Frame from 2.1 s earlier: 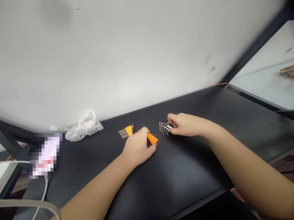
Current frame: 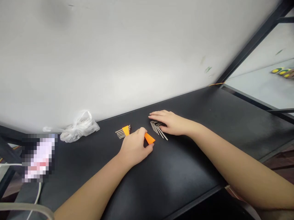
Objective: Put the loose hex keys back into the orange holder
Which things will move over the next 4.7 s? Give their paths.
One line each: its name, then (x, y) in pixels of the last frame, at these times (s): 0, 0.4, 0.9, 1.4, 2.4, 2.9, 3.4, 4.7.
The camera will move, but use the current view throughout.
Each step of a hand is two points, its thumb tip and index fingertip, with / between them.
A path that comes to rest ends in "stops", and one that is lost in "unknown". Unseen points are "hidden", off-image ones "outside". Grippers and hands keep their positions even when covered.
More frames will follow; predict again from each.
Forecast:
orange hex key holder: (150, 139) (150, 139) (149, 139) (149, 134) (145, 131) (145, 132) (145, 132) (147, 133)
bunch of silver hex keys: (158, 130) (156, 129) (149, 124) stops
largest silver hex key: hidden hidden (158, 129) (159, 123) (157, 121) (157, 123) (153, 133) (156, 136)
left hand: (151, 144)/(147, 137) (151, 145)/(148, 137) (150, 143)/(147, 134) (150, 140)/(148, 128) (149, 137)/(142, 126) (149, 137)/(142, 127) (150, 137)/(143, 127) (151, 139)/(145, 128)
right hand: (162, 126)/(150, 118) (158, 124)/(149, 124) (160, 126)/(160, 127) (164, 125)/(163, 126) (160, 120)/(158, 111) (160, 121)/(159, 113) (161, 134)/(153, 127) (158, 124)/(154, 124)

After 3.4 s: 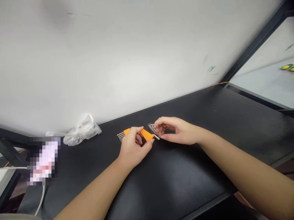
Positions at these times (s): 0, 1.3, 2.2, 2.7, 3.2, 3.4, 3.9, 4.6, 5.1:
silver hex key: hidden (158, 127) (157, 128) (154, 127) (150, 132) hidden hidden hidden hidden
right hand: (163, 138)/(154, 131) (159, 128)/(155, 128) (158, 129)/(154, 129) (156, 130)/(151, 116) (151, 136)/(144, 126) (150, 138)/(148, 141) (157, 130)/(158, 131) (160, 131)/(161, 128) (157, 125)/(157, 121)

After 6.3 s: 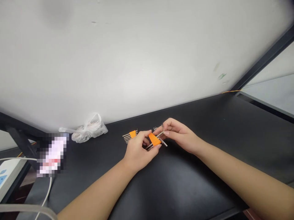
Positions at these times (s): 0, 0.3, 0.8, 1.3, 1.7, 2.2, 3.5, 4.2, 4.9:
silver hex key: hidden hidden hidden (160, 131) (171, 131) (165, 130) hidden hidden hidden
small silver hex key: hidden hidden hidden hidden hidden hidden hidden (161, 133) (167, 126)
right hand: (165, 131)/(167, 131) (162, 132)/(158, 131) (167, 135)/(162, 137) (161, 133)/(163, 134) (177, 135)/(177, 136) (165, 129)/(162, 124) (158, 148)/(148, 129) (162, 133)/(162, 134) (168, 132)/(163, 123)

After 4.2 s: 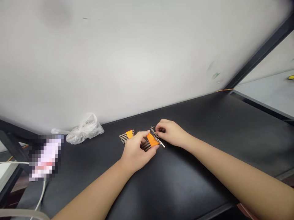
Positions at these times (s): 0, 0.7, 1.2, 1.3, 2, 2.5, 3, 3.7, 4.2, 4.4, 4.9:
orange hex key holder: (153, 140) (153, 141) (153, 141) (153, 141) (153, 141) (152, 140) (153, 141) (150, 137) (144, 134) (143, 132) (146, 134)
largest silver hex key: (161, 144) (162, 144) (162, 145) (162, 145) (162, 145) (161, 143) (162, 145) (158, 139) (155, 135) (153, 133) (156, 137)
small silver hex key: (157, 132) (162, 125) (159, 131) (158, 131) (157, 132) (158, 132) (157, 134) hidden hidden hidden hidden
small silver hex key: hidden hidden hidden hidden hidden hidden hidden hidden (153, 129) (152, 128) (159, 129)
left hand: (156, 147)/(151, 133) (156, 148)/(151, 133) (156, 148)/(151, 133) (156, 148)/(151, 134) (155, 147)/(151, 133) (155, 147)/(150, 132) (156, 147)/(152, 133) (154, 144)/(149, 130) (151, 140)/(142, 127) (150, 137)/(140, 125) (152, 140)/(144, 127)
right hand: (158, 132)/(158, 133) (163, 131)/(158, 121) (157, 132)/(158, 131) (157, 132)/(158, 131) (158, 133)/(158, 131) (159, 134)/(159, 133) (156, 136)/(153, 135) (150, 150)/(147, 137) (159, 133)/(153, 129) (158, 134)/(151, 132) (162, 132)/(159, 134)

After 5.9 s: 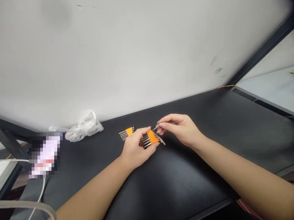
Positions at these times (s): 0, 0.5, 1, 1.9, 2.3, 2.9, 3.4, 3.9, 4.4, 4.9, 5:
orange hex key holder: (153, 137) (153, 137) (153, 138) (149, 134) (147, 132) (152, 135) (152, 136) (153, 137) (153, 137) (150, 134) (151, 136)
largest silver hex key: (162, 141) (162, 141) (163, 142) (159, 137) (157, 134) (161, 139) (161, 140) (162, 140) (162, 141) hidden hidden
smallest silver hex key: hidden hidden hidden hidden hidden (162, 127) (162, 128) (158, 124) (157, 124) hidden hidden
left hand: (156, 145)/(151, 129) (157, 144)/(151, 129) (157, 145)/(151, 130) (152, 139)/(147, 126) (152, 138)/(144, 124) (155, 142)/(150, 128) (155, 143)/(150, 128) (156, 143)/(153, 128) (156, 143)/(152, 129) stops
right hand: (161, 125)/(159, 123) (162, 125)/(160, 123) (162, 126)/(161, 124) (156, 136)/(148, 131) (162, 128)/(160, 129) (174, 130)/(169, 131) (164, 128)/(160, 127) (156, 127)/(154, 131) (154, 128)/(151, 126) (151, 139)/(143, 124) (150, 145)/(142, 123)

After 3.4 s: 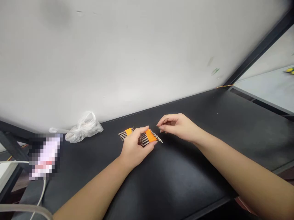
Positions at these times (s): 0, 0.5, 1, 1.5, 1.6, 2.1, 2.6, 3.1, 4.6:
orange hex key holder: (151, 136) (151, 137) (152, 137) (149, 135) (150, 136) (149, 136) (159, 125) (160, 123) (165, 119)
orange hex key holder: (129, 131) (129, 131) (129, 131) (129, 131) (129, 131) (129, 131) (129, 133) (129, 133) (149, 139)
smallest silver hex key: (160, 128) (156, 124) (155, 124) hidden hidden hidden hidden hidden hidden
bunch of silver hex keys: (123, 135) (123, 135) (123, 135) (123, 135) (123, 135) (123, 135) (127, 133) (131, 131) (144, 142)
left hand: (154, 143)/(149, 128) (155, 143)/(151, 128) (155, 143)/(151, 129) (153, 142)/(149, 129) (154, 142)/(149, 130) (151, 142)/(149, 127) (138, 133)/(135, 126) (132, 140)/(127, 135) (155, 145)/(150, 138)
right hand: (163, 128)/(159, 128) (154, 127)/(152, 131) (152, 128)/(150, 126) (150, 139)/(142, 124) (149, 145)/(141, 123) (151, 137)/(144, 128) (163, 122)/(159, 118) (163, 119)/(160, 119) (148, 130)/(147, 131)

